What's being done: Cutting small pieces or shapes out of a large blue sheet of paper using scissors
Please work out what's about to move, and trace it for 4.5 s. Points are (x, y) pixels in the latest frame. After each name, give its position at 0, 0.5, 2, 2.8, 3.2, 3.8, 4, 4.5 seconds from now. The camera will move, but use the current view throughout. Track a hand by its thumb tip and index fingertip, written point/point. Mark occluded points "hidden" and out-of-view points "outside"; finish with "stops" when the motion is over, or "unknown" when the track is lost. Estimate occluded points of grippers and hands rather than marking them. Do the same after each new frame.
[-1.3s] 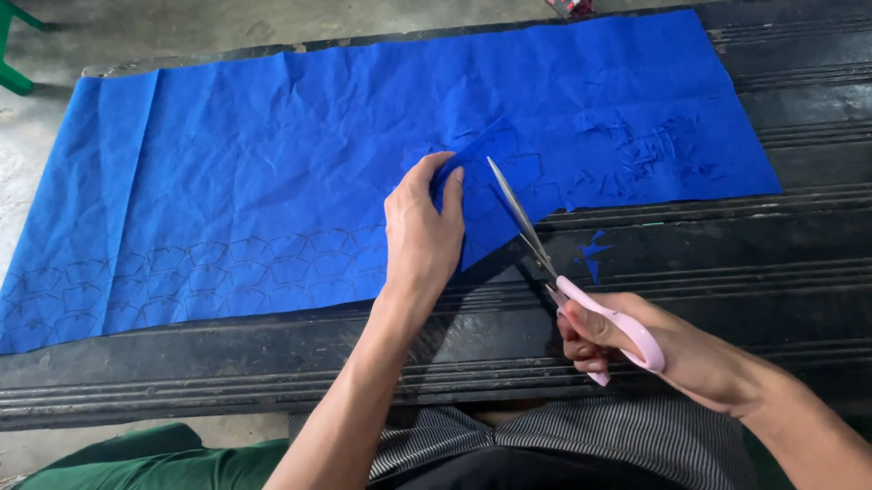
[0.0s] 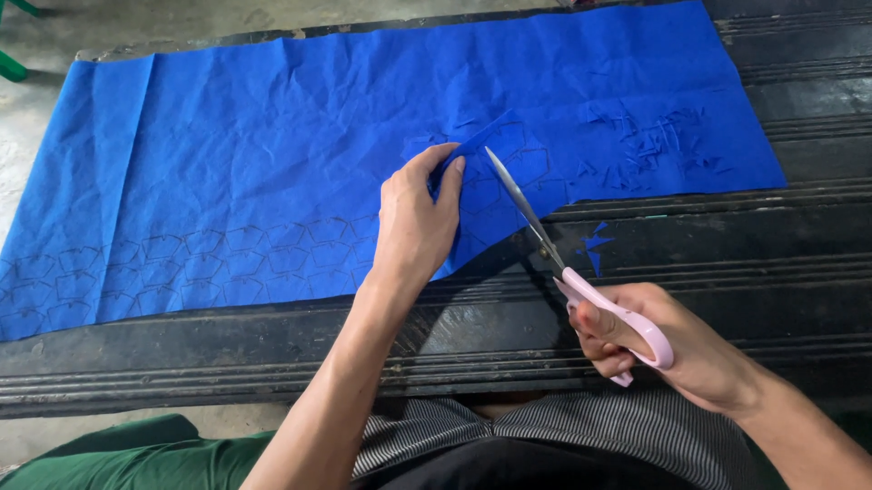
blue paper piece with traced shapes: (500, 188) (501, 188) (509, 195) (512, 196) (511, 194) (510, 197) (509, 199) (514, 211)
left hand: (460, 161)/(462, 147) (459, 161)/(462, 148) (461, 169)/(461, 177) (465, 167)/(465, 176) (465, 168)/(465, 176) (467, 167)/(467, 177) (467, 168)/(467, 179) (477, 177)/(473, 180)

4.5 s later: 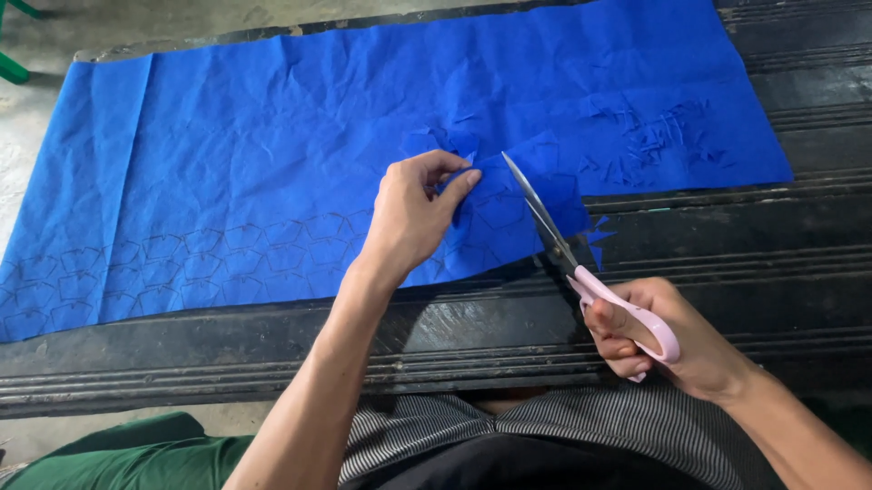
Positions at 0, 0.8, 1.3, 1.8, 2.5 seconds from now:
left hand: (478, 173)/(473, 176) (485, 167)/(478, 177) (508, 187)/(487, 173) (489, 176)/(474, 205) (487, 175)/(466, 206)

